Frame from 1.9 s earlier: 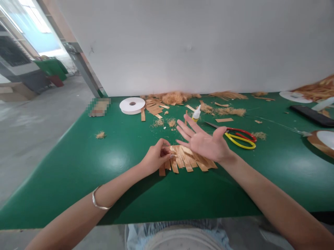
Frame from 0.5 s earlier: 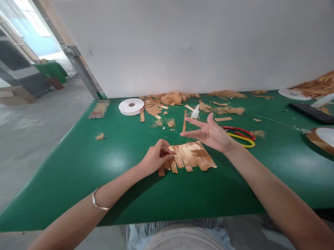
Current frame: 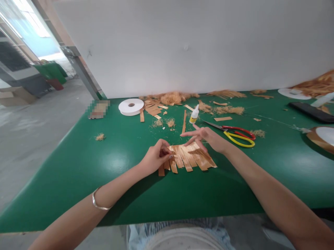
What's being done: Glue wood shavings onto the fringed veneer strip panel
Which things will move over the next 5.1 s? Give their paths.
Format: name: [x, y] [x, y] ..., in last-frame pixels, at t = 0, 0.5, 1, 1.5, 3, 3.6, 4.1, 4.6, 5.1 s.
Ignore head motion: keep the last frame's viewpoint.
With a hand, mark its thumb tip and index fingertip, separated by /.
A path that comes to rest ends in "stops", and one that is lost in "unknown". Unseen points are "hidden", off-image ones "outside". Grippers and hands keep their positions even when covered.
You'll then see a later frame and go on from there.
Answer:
right hand: [196, 130]/[184, 146] [186, 136]/[188, 113] [210, 115]/[197, 105] [186, 142]/[183, 124] [212, 110]/[191, 116] [189, 134]/[197, 105] [218, 108]/[195, 110] [190, 138]/[192, 131] [206, 115]/[191, 122]

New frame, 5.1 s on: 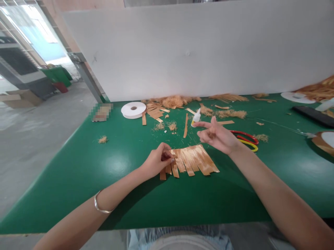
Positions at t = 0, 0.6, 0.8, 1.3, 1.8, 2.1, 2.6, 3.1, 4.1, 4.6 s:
fringed veneer strip panel: [188, 160] [188, 160] [188, 160] [188, 160] [188, 160] [188, 160] [185, 152] stops
left hand: [173, 159]/[170, 152] [174, 159]/[170, 152] [174, 159]/[170, 152] [173, 160]/[170, 153] [173, 160]/[170, 152] [173, 159]/[170, 152] [168, 153]/[170, 139] [175, 173]/[176, 150] stops
right hand: [208, 120]/[193, 126] [198, 128]/[196, 131] [203, 121]/[190, 129] [195, 133]/[196, 115] [213, 115]/[204, 112] [203, 124]/[196, 125] [189, 142]/[190, 135] [213, 116]/[200, 132] [215, 117]/[219, 104] unknown

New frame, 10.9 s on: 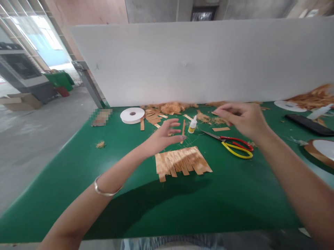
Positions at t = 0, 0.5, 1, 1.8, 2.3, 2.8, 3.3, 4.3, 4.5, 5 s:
red and yellow scissors: [228, 142] [228, 142] [228, 142] [233, 132] [200, 139] [199, 155] [197, 158] stops
large wad of wood shavings: hidden hidden [153, 118] [135, 100] [123, 97] [120, 96] [118, 94] stops
left hand: [183, 137]/[181, 122] [175, 129]/[176, 127] [155, 118]/[151, 119] [137, 94]/[133, 102] [125, 92]/[122, 99] [124, 90]/[117, 98] [120, 88]/[115, 96] [119, 85]/[116, 93] [119, 85]/[117, 93] [119, 87]/[113, 95]
right hand: [215, 114]/[214, 116] [178, 133]/[166, 122] [229, 135]/[225, 134] [226, 138]/[234, 132] [196, 144]/[204, 136] [196, 156]/[200, 151] [197, 158]/[198, 154] [196, 157]/[196, 153] stops

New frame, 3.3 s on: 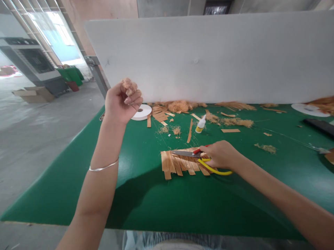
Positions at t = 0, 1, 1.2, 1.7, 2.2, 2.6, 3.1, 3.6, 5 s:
red and yellow scissors: [204, 158] [201, 157] [201, 157] [203, 158] [206, 156] [204, 145] [203, 149] [198, 154] [197, 158]
large wad of wood shavings: [128, 86] [131, 85] [131, 85] [129, 84] [128, 84] [130, 84] [131, 85] [129, 84] [106, 82]
left hand: [130, 80]/[125, 88] [130, 77]/[127, 85] [130, 77]/[128, 85] [129, 80]/[124, 87] [129, 79]/[121, 88] [130, 75]/[127, 86] [132, 76]/[127, 88] [131, 76]/[126, 89] [107, 73]/[96, 88]
right hand: [204, 158]/[205, 154] [203, 156]/[203, 152] [203, 156]/[201, 152] [203, 158]/[202, 153] [208, 158]/[208, 153] [211, 149]/[205, 145] [204, 154]/[206, 150] [200, 155]/[204, 153] [198, 158]/[202, 156]

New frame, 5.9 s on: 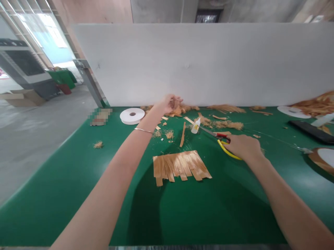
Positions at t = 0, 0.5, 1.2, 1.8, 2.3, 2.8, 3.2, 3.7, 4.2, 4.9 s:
red and yellow scissors: [222, 140] [227, 144] stops
small white glue bottle: [196, 126] [196, 126] [197, 128] [197, 126] [198, 123] [197, 128] [179, 153] stops
small tuft of wood shavings: [157, 134] [157, 134] [157, 134] [157, 134] [157, 134] [157, 134] [157, 134] [156, 134] [149, 137] [143, 144]
left hand: [178, 95]/[182, 91] [168, 107]/[175, 109] [162, 120]/[166, 120] [159, 145]/[162, 146] [159, 160]/[162, 158] [161, 155]/[164, 153] [163, 145]/[158, 138] [148, 137]/[157, 133] [147, 131]/[143, 137] [139, 131]/[142, 131]
right hand: [224, 143]/[227, 145] [229, 140]/[230, 140] [184, 111]/[185, 115] [198, 120]/[195, 121] [201, 125]/[197, 123] [190, 131]/[191, 125] [182, 161]/[175, 157] stops

